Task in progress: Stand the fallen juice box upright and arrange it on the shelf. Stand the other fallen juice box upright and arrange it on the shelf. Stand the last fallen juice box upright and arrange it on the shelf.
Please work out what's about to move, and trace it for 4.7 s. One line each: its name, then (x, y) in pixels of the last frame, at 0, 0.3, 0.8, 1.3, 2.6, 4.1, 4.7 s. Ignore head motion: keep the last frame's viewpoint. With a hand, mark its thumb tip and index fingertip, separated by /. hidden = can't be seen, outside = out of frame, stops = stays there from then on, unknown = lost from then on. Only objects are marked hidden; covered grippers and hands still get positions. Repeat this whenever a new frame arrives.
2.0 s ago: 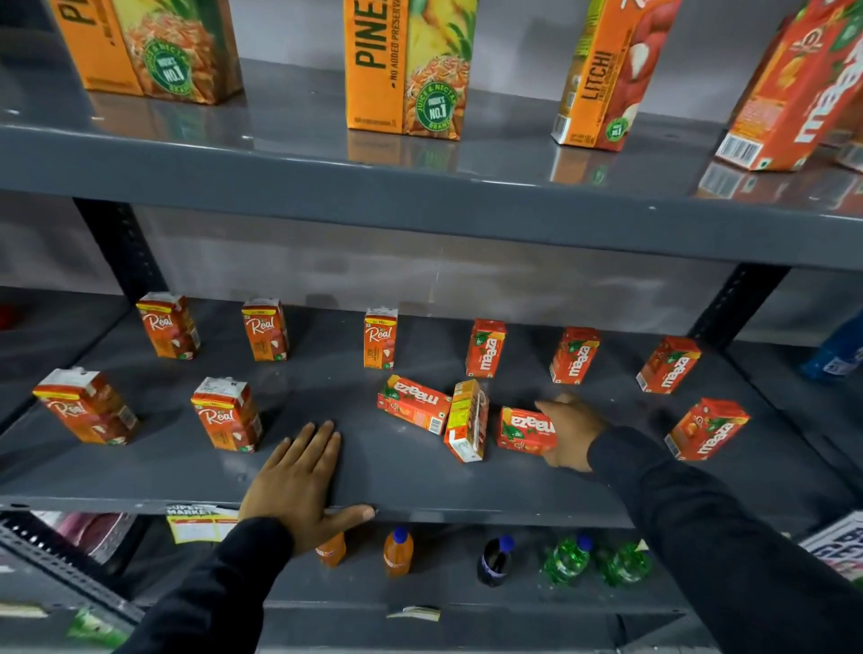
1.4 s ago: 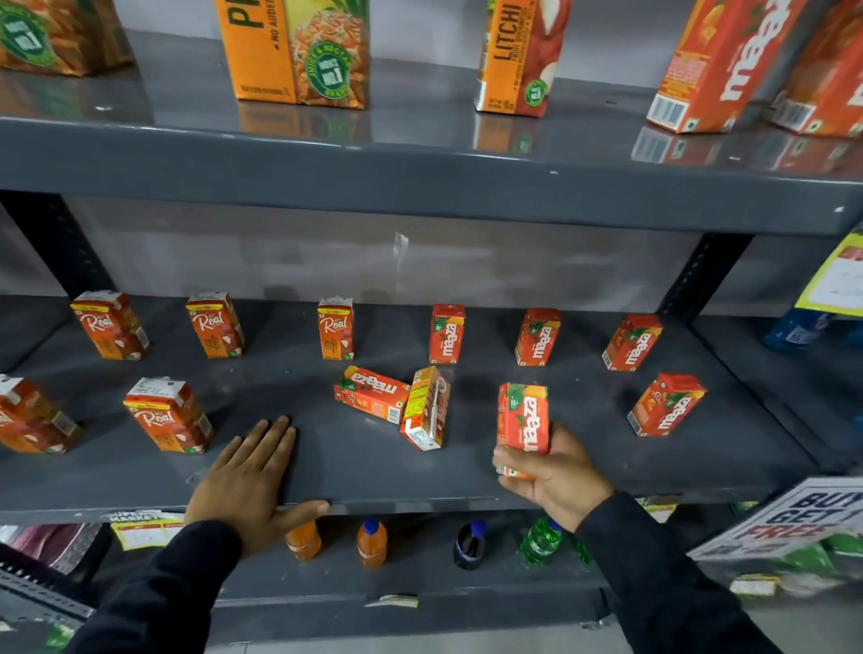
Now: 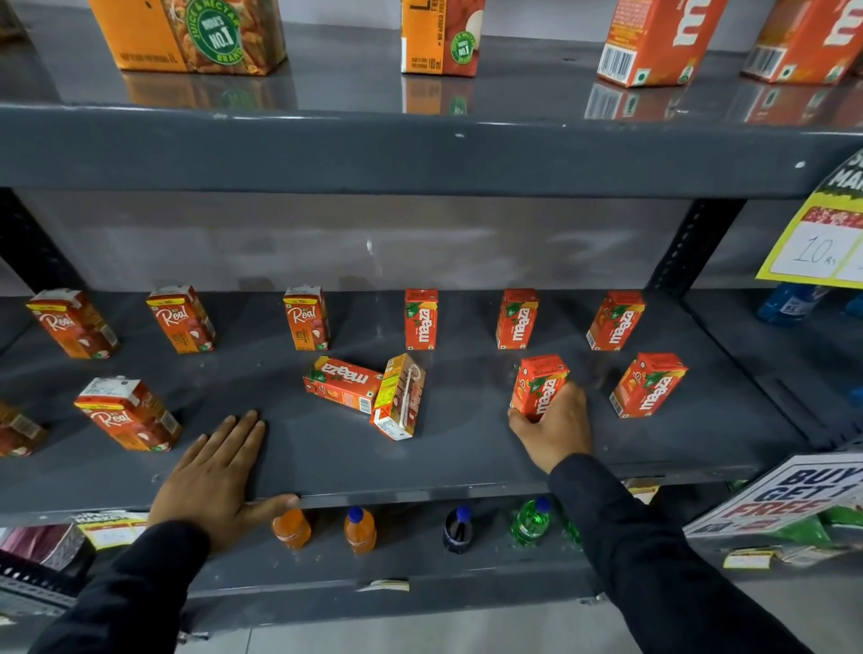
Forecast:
small orange Real juice box: (398, 396) (398, 396) (398, 396) (397, 396) (405, 406) (273, 397) (273, 397)
small red Maaza juice box: (343, 384) (343, 384) (343, 384) (343, 384) (343, 384) (345, 384) (388, 405)
right hand: (510, 414)/(550, 394) (506, 413)/(550, 395) (432, 462)/(472, 416) (379, 395)/(400, 411) (422, 363)/(420, 356) (343, 411)/(377, 357) (382, 423)/(385, 413)

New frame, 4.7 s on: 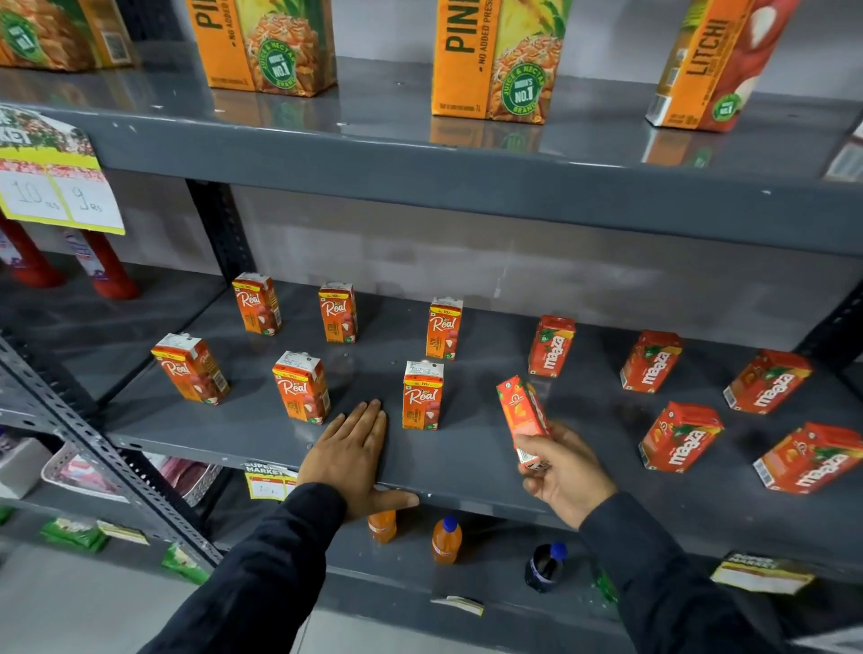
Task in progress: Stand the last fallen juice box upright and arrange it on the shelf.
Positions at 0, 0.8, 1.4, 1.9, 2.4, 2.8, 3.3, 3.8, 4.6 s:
small red Maaza juice box: (523, 422) (553, 410) stops
right hand: (514, 439)/(517, 430) (541, 439)/(552, 416) (542, 438)/(550, 422) (538, 456)/(579, 410) (428, 434)/(445, 382) (420, 433)/(429, 410) (421, 430)/(427, 412) (421, 433)/(428, 412) (417, 438)/(428, 411)

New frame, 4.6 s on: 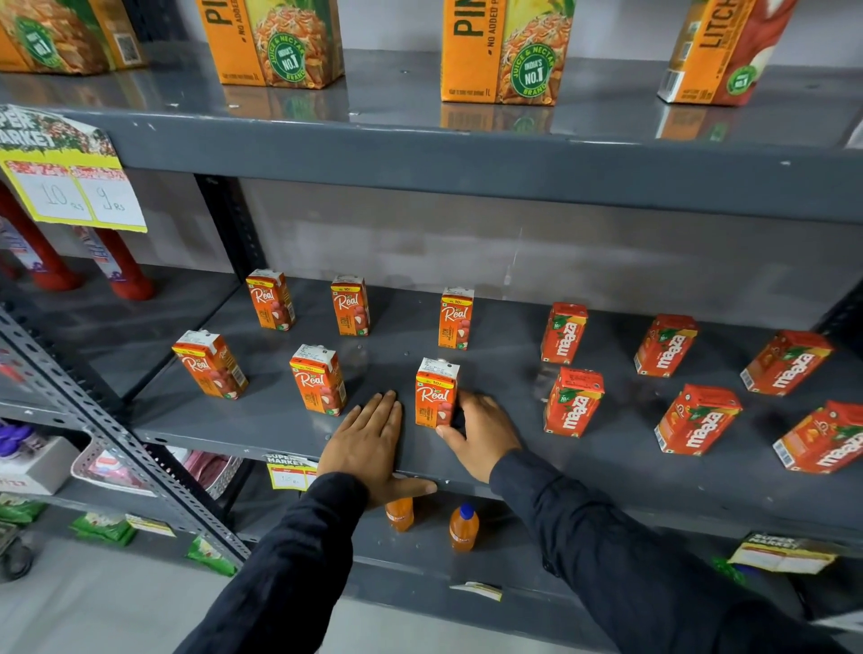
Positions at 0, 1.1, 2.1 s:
right hand: (436, 427)/(445, 401) (565, 435)/(646, 413) (776, 441)/outside

